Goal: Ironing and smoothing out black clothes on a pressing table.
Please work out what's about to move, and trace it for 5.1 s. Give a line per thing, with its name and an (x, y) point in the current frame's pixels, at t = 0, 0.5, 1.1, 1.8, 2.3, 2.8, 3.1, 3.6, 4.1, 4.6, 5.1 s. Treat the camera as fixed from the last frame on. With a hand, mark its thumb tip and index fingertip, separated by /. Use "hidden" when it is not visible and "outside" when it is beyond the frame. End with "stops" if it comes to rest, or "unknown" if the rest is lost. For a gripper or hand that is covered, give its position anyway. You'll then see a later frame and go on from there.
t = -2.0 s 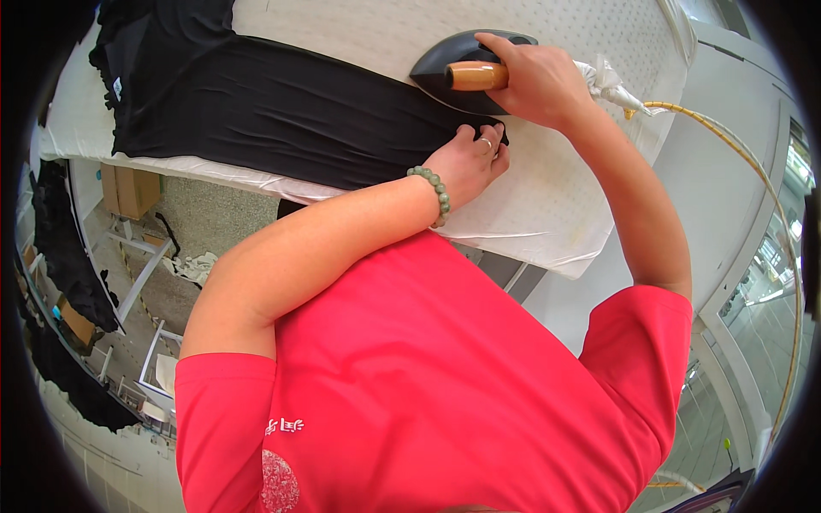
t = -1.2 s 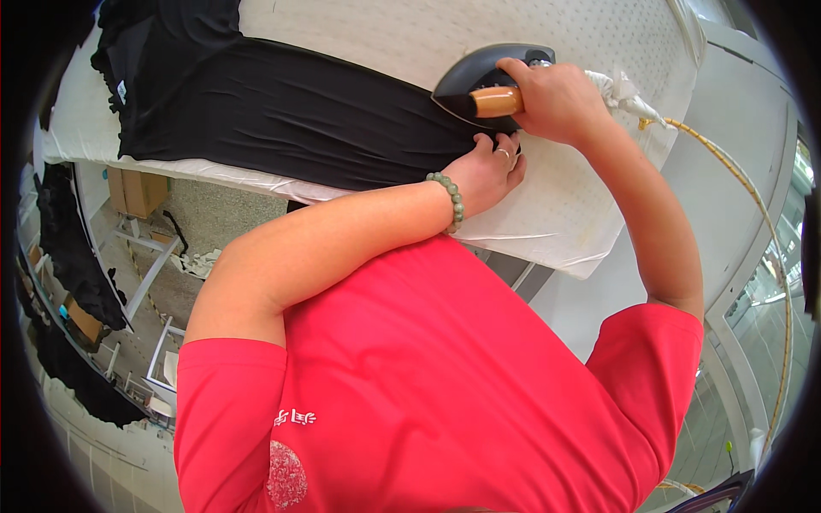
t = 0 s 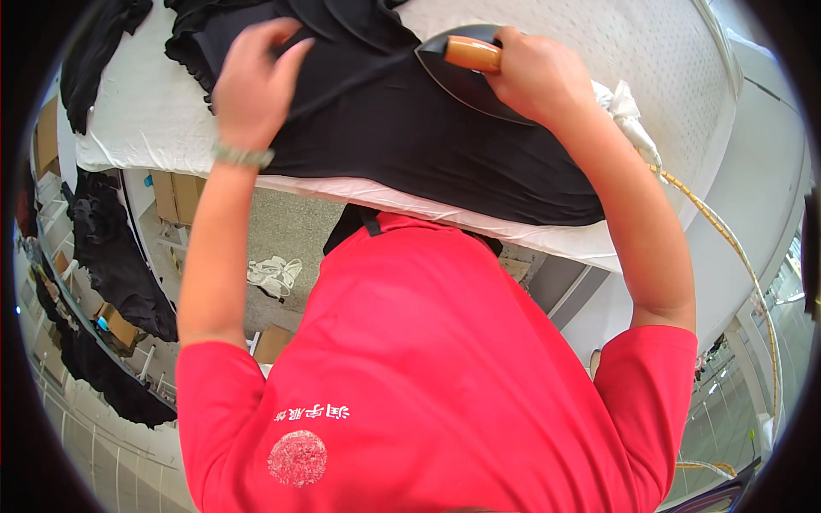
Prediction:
black long-sleeved blouse: (372, 90) (336, 51) (354, 58) outside (369, 70) (360, 83) (357, 83) (345, 74) (349, 67) (326, 60) (369, 57)
steam iron with wooden handle: (477, 71) (554, 48) (595, 51) (595, 51) (595, 51) (598, 48) (482, 97) (419, 137) (371, 154) (630, 113) (625, 111)
left hand: (301, 39)/(288, 19) (245, 156)/(237, 154) (247, 140)/(241, 137) (163, 37)/(172, 34) (289, 157)/(282, 164) (291, 159)/(286, 177) (291, 165)/(293, 176) (284, 176)/(288, 185) (278, 188)/(283, 193) (279, 99)/(267, 127) (364, 15)/(357, 1)
right hand: (495, 65)/(508, 51) (554, 24)/(574, 20) (607, 180)/(622, 188) (741, 139)/(739, 147) (621, 191)/(637, 184) (614, 52)/(636, 51) (516, 93)/(537, 68) (433, 153)/(442, 115) (395, 183)/(391, 135) (641, 102)/(652, 123) (641, 104)/(651, 122)

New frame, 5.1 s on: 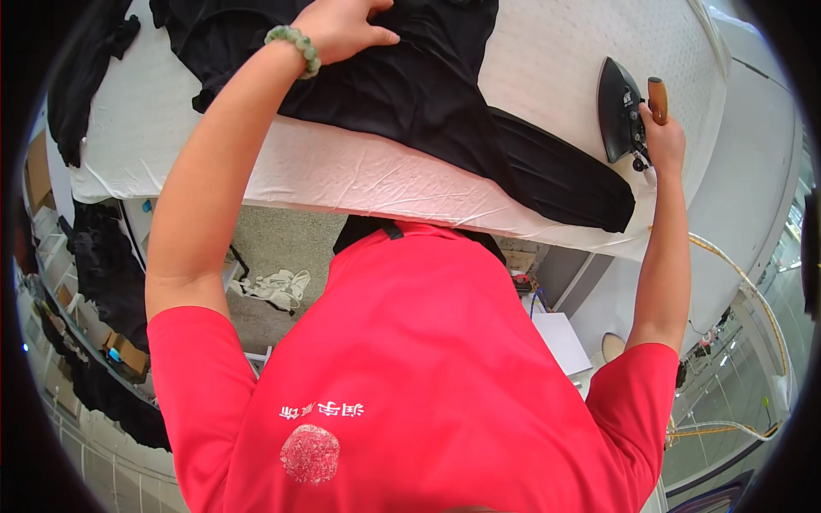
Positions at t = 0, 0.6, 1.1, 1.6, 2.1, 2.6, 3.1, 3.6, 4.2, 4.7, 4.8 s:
black long-sleeved blouse: (398, 74) (362, 36) (368, 59) (368, 59) (358, 44) (366, 47) outside (459, 32) (474, 89) (458, 95) (463, 98)
steam iron with wooden handle: (626, 113) (430, 89) (629, 121) (668, 143) (681, 152) stops
left hand: (393, 32)/(381, 16) (412, 3)/outside (278, 234)/(268, 221) (447, 196)/(448, 187) (517, 179)/(514, 168) (467, 305)/(458, 282) unknown
right hand: (641, 107)/(649, 122) (456, 118)/(460, 73) (640, 128)/(648, 125) (656, 118)/(674, 108) (524, 191)/(504, 178) outside (557, 158)/(567, 105) (555, 203)/(577, 190) (540, 218)/(555, 196) (553, 215)/(557, 204) (588, 215)/(587, 206)

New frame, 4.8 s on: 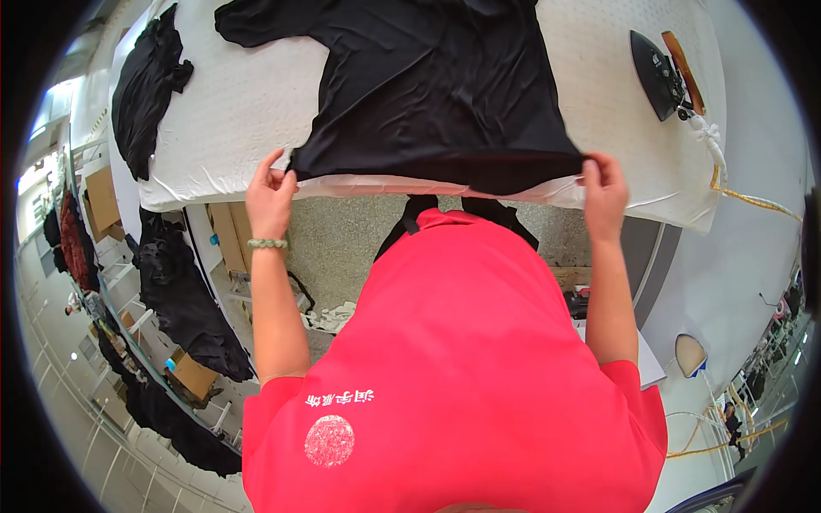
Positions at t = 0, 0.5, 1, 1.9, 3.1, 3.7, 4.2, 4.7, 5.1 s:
black long-sleeved blouse: (434, 80) (418, 77) (426, 61) (422, 131) (424, 70) (361, 177) (449, 100) hidden outside
left hand: (289, 175)/(281, 153) (195, 181)/(193, 164) (208, 91)/(215, 76) (283, 194)/(284, 187) (304, 155)/(316, 164) (113, 227)/(125, 200) (155, 46)/(180, 20) unknown
right hand: (589, 160)/(587, 154) (714, 194)/(715, 175) (679, 105)/(670, 91) (628, 178)/(627, 173) (626, 130)/(619, 137) (731, 300)/(719, 270) (719, 95)/(707, 80) unknown

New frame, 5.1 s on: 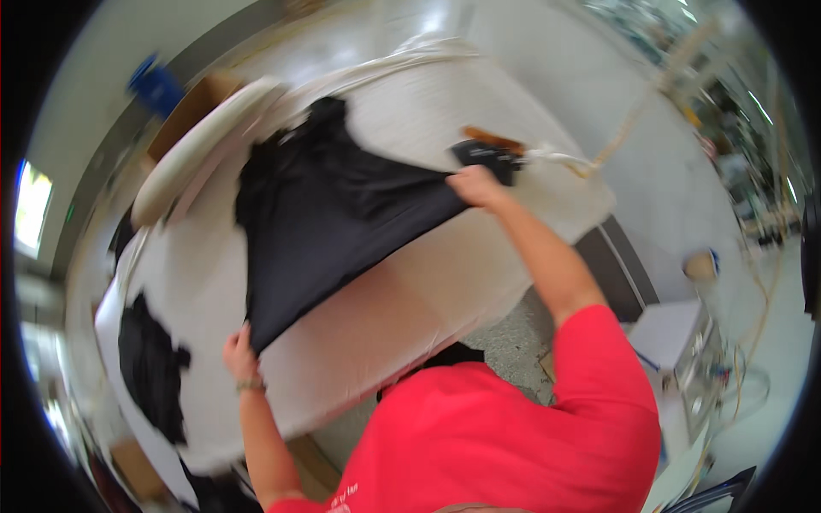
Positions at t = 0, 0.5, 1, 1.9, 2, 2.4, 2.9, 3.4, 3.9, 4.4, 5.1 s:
black long-sleeved blouse: (327, 212) (350, 250) (360, 261) (349, 264) (348, 260) (351, 264) (358, 271) (353, 259) (347, 251) (357, 262) (339, 243)
left hand: (244, 325)/(247, 333) (268, 367)/(272, 374) (282, 362)/(282, 364) (179, 245)/(177, 252) (184, 245)/(171, 249) (266, 202)/(246, 197) (275, 208)/(263, 205) (250, 192)/(240, 189) (256, 177)/(238, 181) (289, 361)/(277, 365) (279, 377)/(280, 379)
right hand: (452, 184)/(458, 189) (499, 206)/(508, 215) (481, 232)/(492, 223) (388, 86)/(394, 82) (386, 84)/(391, 75) (322, 152)/(325, 141) (320, 157)/(328, 148) (317, 153)/(327, 145) (308, 143)/(315, 131) (473, 222)/(479, 214) (496, 211)/(500, 205)

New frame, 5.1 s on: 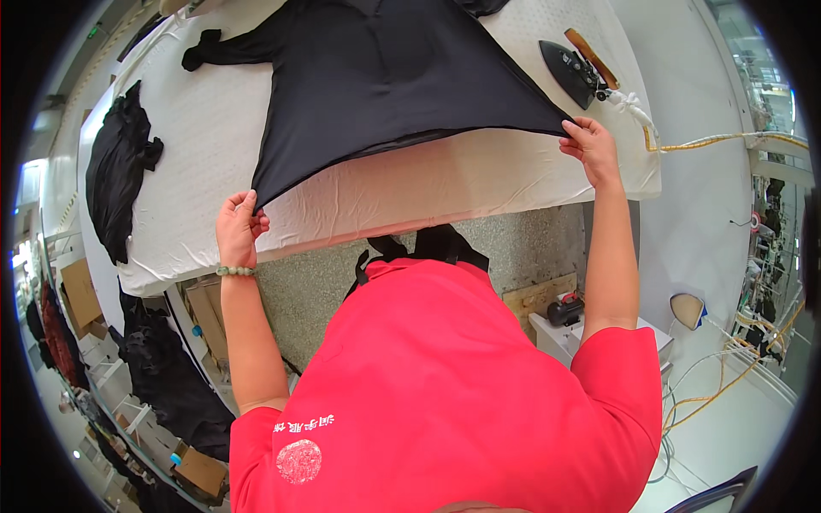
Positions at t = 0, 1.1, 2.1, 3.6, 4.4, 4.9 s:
black long-sleeved blouse: (385, 71) (385, 80) (388, 89) stops
left hand: (250, 192)/(250, 196) (407, 172)/(409, 165) (282, 206)/(265, 201) (402, 200)/(404, 174) (307, 227)/(289, 214) (275, 210)/(270, 219)
right hand: (567, 122)/(571, 121) (539, 148)/(543, 153) (536, 155)/(542, 158) (540, 152)/(549, 155) (507, 150)/(519, 119) (494, 134)/(507, 103)

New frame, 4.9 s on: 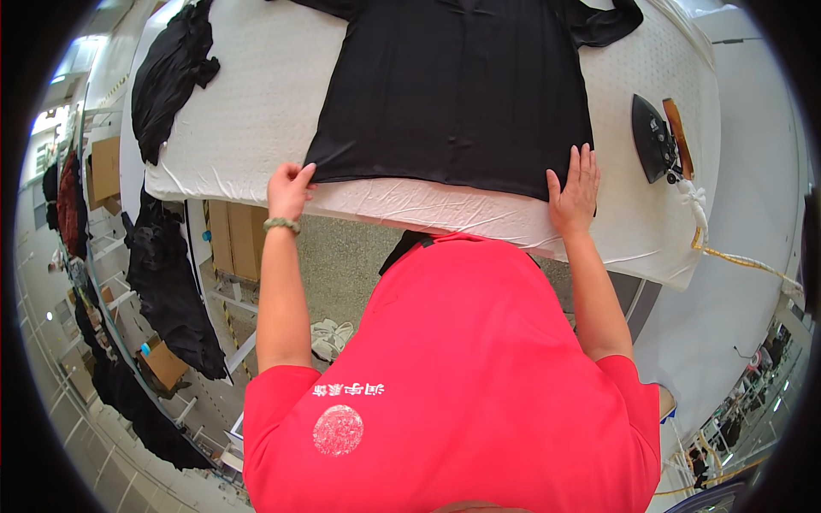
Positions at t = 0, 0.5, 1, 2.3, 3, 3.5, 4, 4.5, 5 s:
black long-sleeved blouse: (459, 80) (462, 77) (462, 77) (466, 85) (457, 80) (464, 94) (442, 102) (444, 108) (443, 109)
left hand: (312, 165)/(305, 171) (358, 172)/(351, 148) (454, 212)/(459, 168) unknown
right hand: (553, 170)/(578, 145) (550, 172)/(578, 148) (604, 195)/(608, 195) (580, 209)/(583, 218) (586, 216)/(588, 218) (487, 213)/(483, 210) (458, 194)/(449, 200) (456, 186)/(445, 196) (458, 185)/(442, 195)

